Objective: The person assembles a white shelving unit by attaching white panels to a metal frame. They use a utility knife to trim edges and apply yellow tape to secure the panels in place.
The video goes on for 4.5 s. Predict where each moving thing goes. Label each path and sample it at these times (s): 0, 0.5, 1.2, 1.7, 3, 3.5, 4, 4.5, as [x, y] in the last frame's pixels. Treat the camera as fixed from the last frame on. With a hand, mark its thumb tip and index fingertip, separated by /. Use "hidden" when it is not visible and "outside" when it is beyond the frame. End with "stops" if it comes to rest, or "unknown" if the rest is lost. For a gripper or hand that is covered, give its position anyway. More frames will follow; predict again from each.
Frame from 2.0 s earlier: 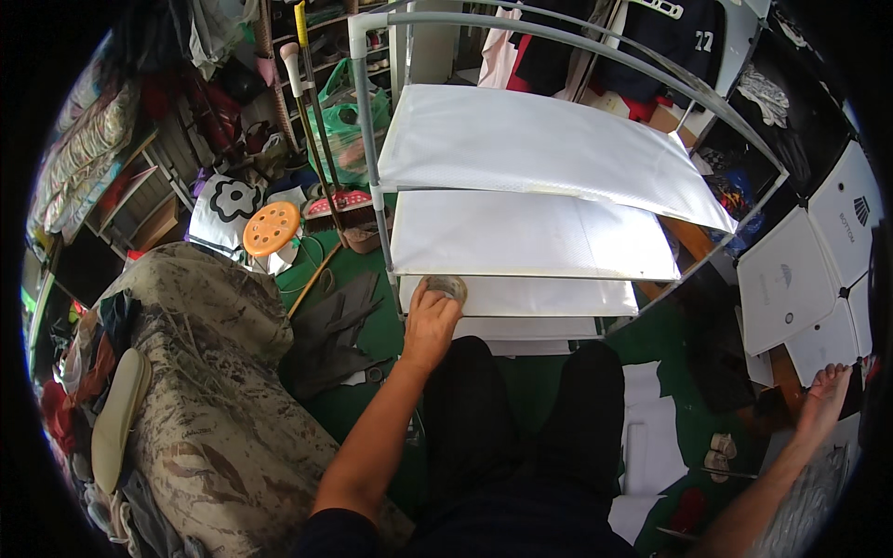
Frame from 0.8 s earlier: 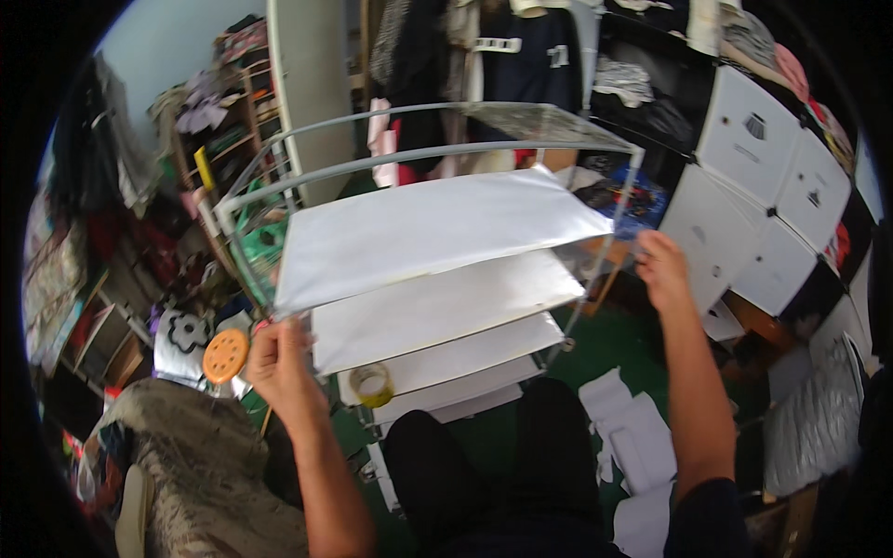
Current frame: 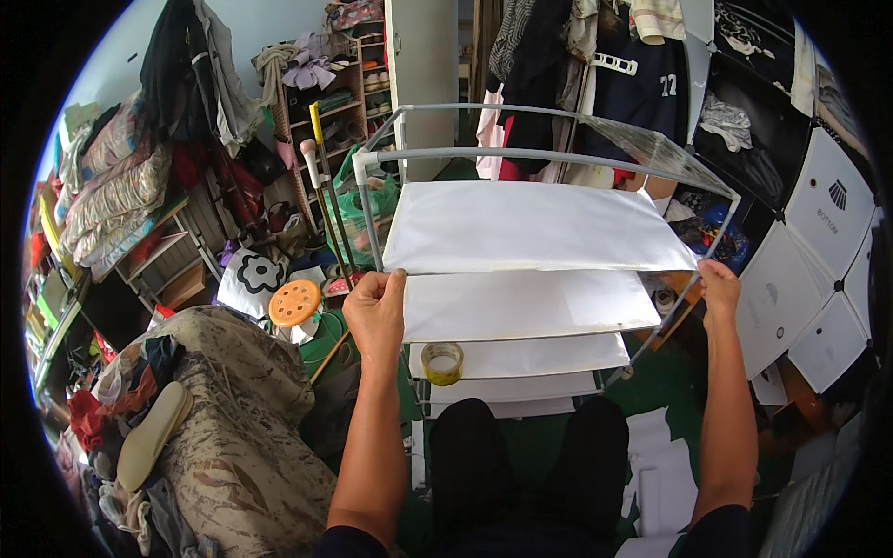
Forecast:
long strip of clear yellowish tape: [547, 269] [551, 270] [572, 273] [567, 270] [557, 273] [573, 274] [573, 274] [559, 277]
left hand: [396, 271]/[398, 291] [389, 264]/[391, 281] [369, 261]/[371, 285] [365, 265]/[367, 288] [378, 272]/[381, 292] [367, 273]/[372, 296] stops

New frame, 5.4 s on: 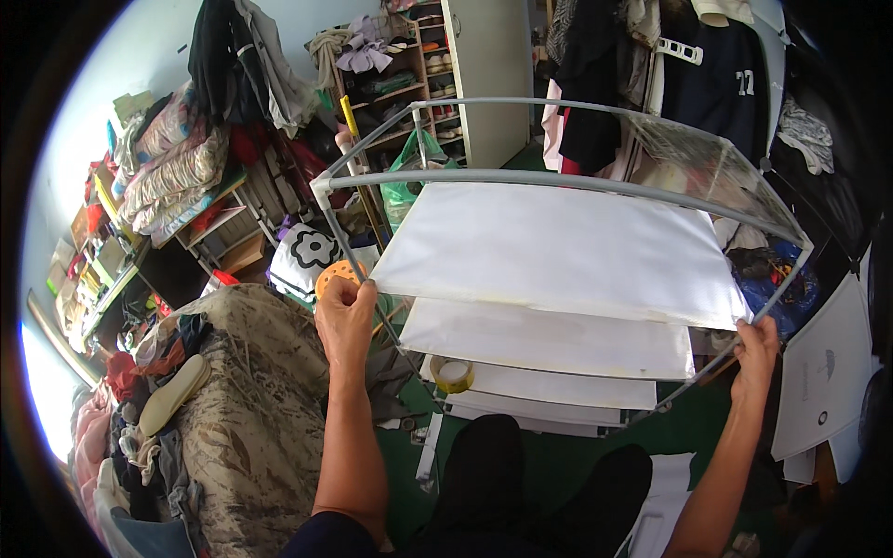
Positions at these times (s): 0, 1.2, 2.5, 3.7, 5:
long strip of clear yellowish tape: [558, 311] [571, 309] [569, 312] [583, 310] [531, 322]
left hand: [364, 285]/[354, 300] [634, 375]/[634, 308] [611, 374]/[627, 310] [538, 377]/[556, 307] [397, 310]/[401, 306]
right hand: [742, 322]/[747, 323] [734, 322]/[742, 318] [739, 328]/[742, 327] [604, 330]/[593, 335] [620, 335]/[614, 340]

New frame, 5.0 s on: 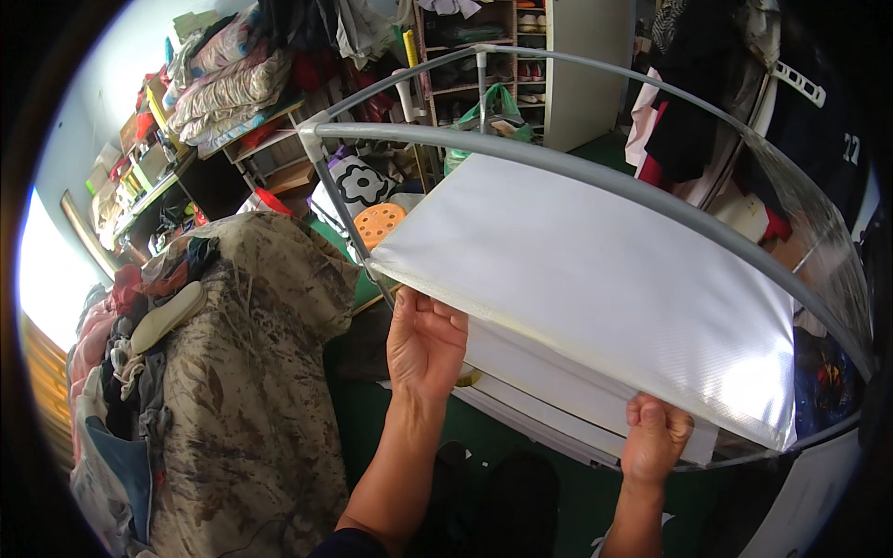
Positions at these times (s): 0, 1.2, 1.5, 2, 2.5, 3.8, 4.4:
long strip of clear yellowish tape: [555, 354] [530, 339] [531, 338] [533, 341] [539, 342] [566, 353] [571, 356]
left hand: [402, 290]/[409, 285] [386, 305]/[387, 319] [386, 305]/[392, 319] [393, 299]/[397, 308] [405, 284]/[410, 263] [455, 312]/[460, 273] [460, 305]/[466, 272]

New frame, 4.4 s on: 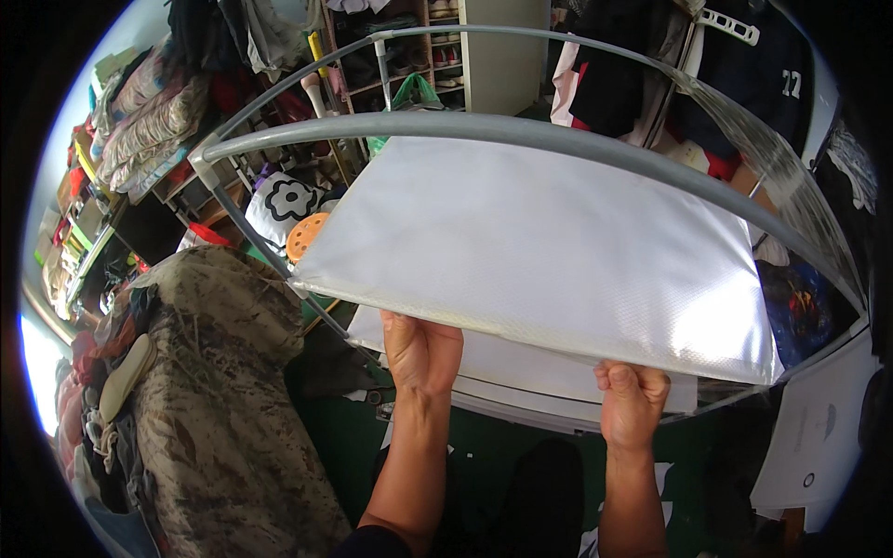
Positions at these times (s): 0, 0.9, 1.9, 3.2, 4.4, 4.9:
long strip of clear yellowish tape: [522, 335] [540, 334] [548, 330] [562, 334] [615, 336] [635, 341]
left hand: [395, 305]/[396, 269] [432, 323]/[433, 279] [487, 324]/[486, 289] [498, 324]/[535, 282] [616, 413]/[626, 351] [599, 359]/[670, 304]
right hand: [616, 369]/[607, 371] [609, 363]/[601, 363] [599, 355]/[595, 351] [595, 354]/[593, 348] [586, 348]/[573, 351] [590, 373]/[576, 344]

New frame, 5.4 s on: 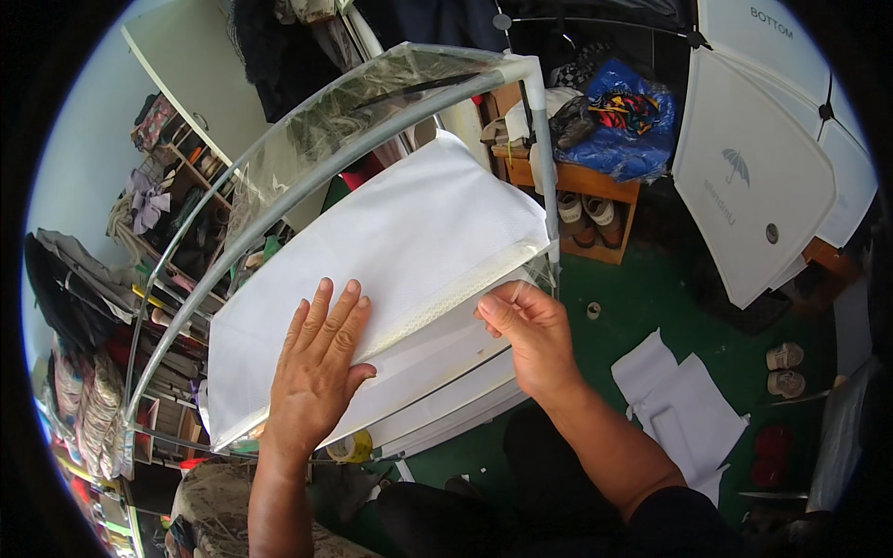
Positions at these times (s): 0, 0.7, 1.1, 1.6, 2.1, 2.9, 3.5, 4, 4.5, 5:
long strip of clear yellowish tape: [395, 335] [399, 329] [398, 334] [350, 370] [337, 367] [334, 368] [345, 367] [355, 356] [383, 338] [386, 337]
left hand: [367, 372]/[366, 300] [370, 378]/[365, 305] [379, 372]/[376, 298] [472, 312]/[458, 241] [455, 308]/[466, 245] [465, 310]/[485, 242] [494, 294]/[520, 240] [512, 270]/[523, 211] stops
right hand: [485, 303]/[479, 306] [489, 305]/[486, 308] [489, 295]/[485, 285] [498, 293]/[485, 273] [498, 290]/[480, 278] [520, 282]/[513, 277] [530, 287]/[518, 287] [530, 275]/[514, 281] [505, 259]/[494, 244] [522, 283]/[503, 277]

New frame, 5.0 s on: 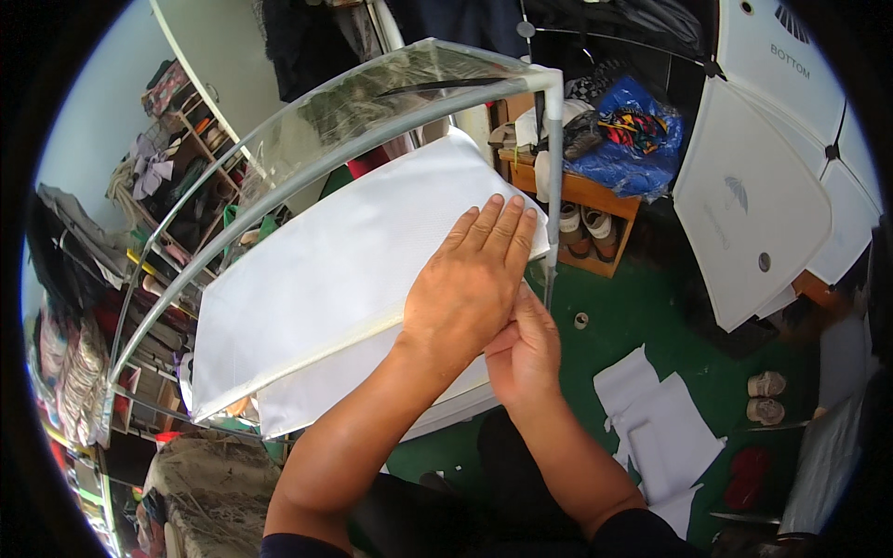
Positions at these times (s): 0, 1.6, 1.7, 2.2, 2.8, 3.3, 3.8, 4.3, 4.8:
long strip of clear yellowish tape: [380, 325] [326, 353] [327, 353] [328, 353] [311, 359] [309, 362] [319, 359] [359, 343] [356, 343]
left hand: [509, 268]/[524, 215] [343, 331]/[387, 348] [342, 331]/[386, 347] [304, 349]/[321, 377] [249, 375]/[270, 392] [202, 409]/[220, 416] [200, 413]/[212, 421] stops
right hand: [518, 285]/[500, 278] [445, 281]/[442, 307] [445, 281]/[443, 307] [447, 282]/[449, 300] [451, 275]/[451, 297] [452, 277]/[450, 300] [449, 284]/[449, 298] [485, 271]/[489, 280] [526, 247]/[521, 258]

